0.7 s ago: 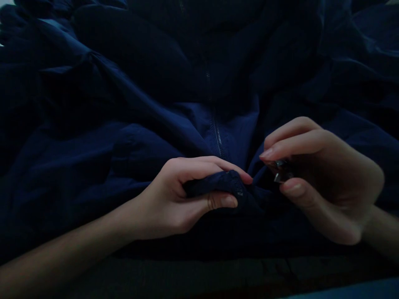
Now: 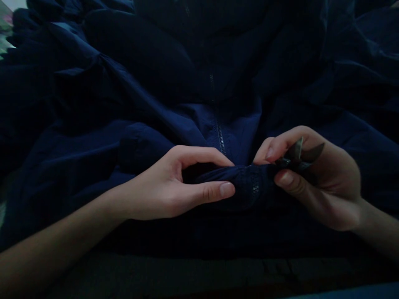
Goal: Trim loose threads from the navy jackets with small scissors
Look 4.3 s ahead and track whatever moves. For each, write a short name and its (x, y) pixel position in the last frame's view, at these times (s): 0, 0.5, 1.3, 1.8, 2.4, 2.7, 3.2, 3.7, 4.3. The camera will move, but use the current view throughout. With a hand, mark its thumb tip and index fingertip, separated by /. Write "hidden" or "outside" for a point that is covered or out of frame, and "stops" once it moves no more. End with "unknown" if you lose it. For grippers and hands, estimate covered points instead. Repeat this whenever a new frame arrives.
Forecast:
small thread scissors: (299, 158) (281, 162) (289, 171) (295, 171) (302, 177) (286, 175) (281, 171) (284, 171) (288, 162)
left hand: (237, 196)/(237, 193) (239, 193)/(220, 205) (238, 204)/(209, 207) (237, 194)/(231, 208) (235, 198)/(221, 213) (235, 197)/(215, 213) (236, 208)/(229, 210) (230, 199)/(240, 198) (230, 172)/(231, 163)
right hand: (265, 176)/(268, 164) (255, 178)/(256, 165) (255, 184)/(254, 170) (260, 179)/(264, 175) (264, 180)/(261, 177) (248, 195)/(242, 186) (249, 179)/(245, 181) (249, 187)/(254, 183) (243, 169)/(260, 164)

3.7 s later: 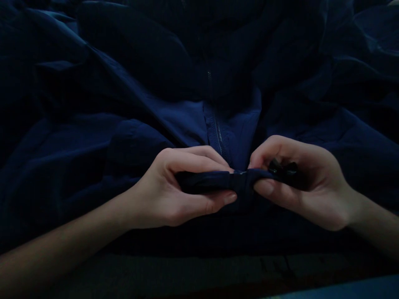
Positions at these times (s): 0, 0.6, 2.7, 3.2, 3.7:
navy zip jacket: (214, 120) (215, 119) (217, 156) (218, 153) (218, 153)
small thread scissors: (284, 169) (288, 159) hidden hidden (329, 160)
left hand: (229, 197)/(239, 197) (228, 170)/(230, 161) outside unknown
right hand: (247, 185)/(253, 181) (242, 167)/(259, 162) unknown

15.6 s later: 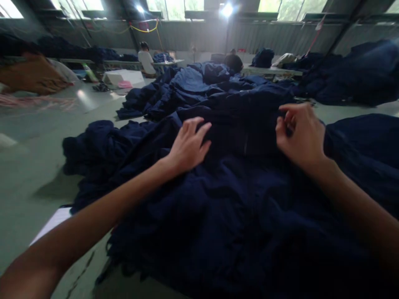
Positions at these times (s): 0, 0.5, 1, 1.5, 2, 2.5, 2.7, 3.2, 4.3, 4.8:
small thread scissors: (289, 126) (250, 200) (251, 199) (255, 199) (258, 199) (261, 200) (261, 199) (261, 201) stops
smartphone with charging cable: (55, 224) (55, 224) (69, 271) outside outside outside outside outside outside outside
left hand: (207, 144)/(209, 127) (87, 224)/(76, 200) unknown
right hand: (274, 128)/(275, 116) (242, 198)/(239, 193) (245, 199)/(239, 194) (247, 205)/(241, 200) (251, 205)/(246, 198) (254, 202)/(247, 197) (254, 203)/(247, 196) (250, 206)/(245, 193) (250, 206)/(248, 197) (251, 206)/(248, 200)

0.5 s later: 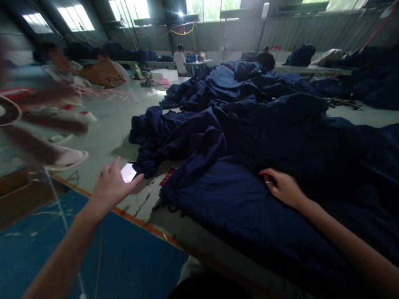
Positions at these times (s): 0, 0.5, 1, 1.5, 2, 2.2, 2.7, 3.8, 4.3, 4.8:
small thread scissors: (269, 181) (271, 181) (274, 181) (277, 181) stops
smartphone with charging cable: (128, 173) (137, 200) (148, 234) (173, 282) (172, 298) outside outside outside outside outside
right hand: (262, 178)/(260, 174) (265, 180)/(259, 176) (266, 183)/(261, 178) (270, 184)/(266, 178) (273, 183)/(267, 179) (274, 184)/(267, 178) (270, 184)/(265, 176) (269, 184)/(268, 179) stops

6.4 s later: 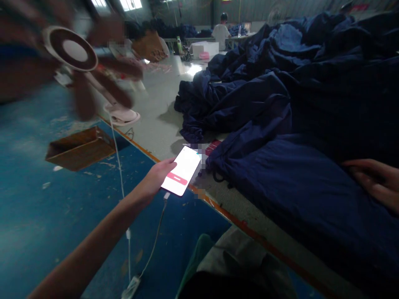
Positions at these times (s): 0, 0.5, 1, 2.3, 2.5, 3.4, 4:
navy zip jacket: (321, 145) (321, 145) (321, 145) (371, 166) outside (386, 106) (348, 139)
smartphone with charging cable: (182, 170) (186, 164) (187, 163) hidden hidden hidden hidden
left hand: (182, 164)/(185, 163) (188, 154)/(181, 144) (203, 137)/(194, 132) unknown
right hand: (351, 176)/(342, 169) (350, 177)/(341, 168) (363, 170)/(342, 161) outside outside outside (371, 100)/(381, 90)

